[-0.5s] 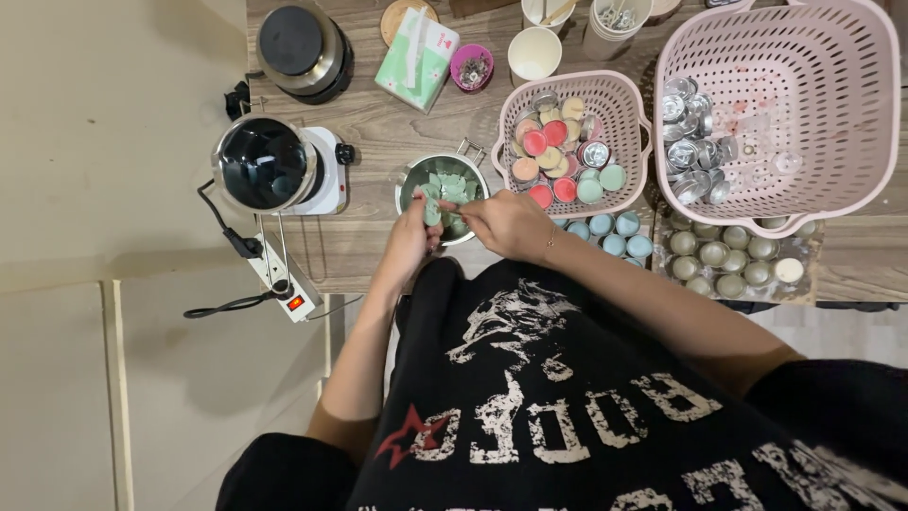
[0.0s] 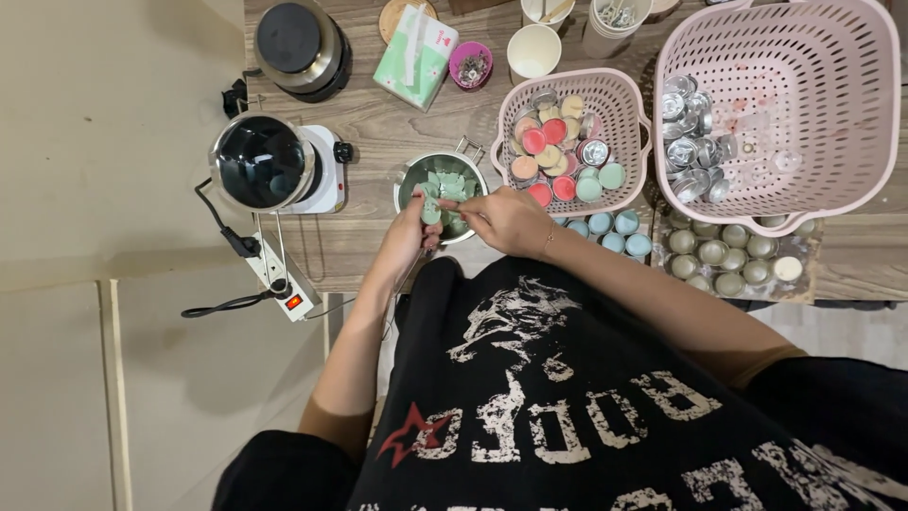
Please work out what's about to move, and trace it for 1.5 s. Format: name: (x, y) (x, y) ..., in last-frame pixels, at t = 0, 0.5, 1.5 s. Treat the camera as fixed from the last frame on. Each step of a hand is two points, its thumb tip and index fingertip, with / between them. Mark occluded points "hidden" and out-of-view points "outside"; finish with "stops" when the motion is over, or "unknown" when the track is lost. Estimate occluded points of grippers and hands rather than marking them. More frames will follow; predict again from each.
left hand: (418, 193)/(445, 211) (413, 184)/(449, 200) (419, 189)/(433, 196)

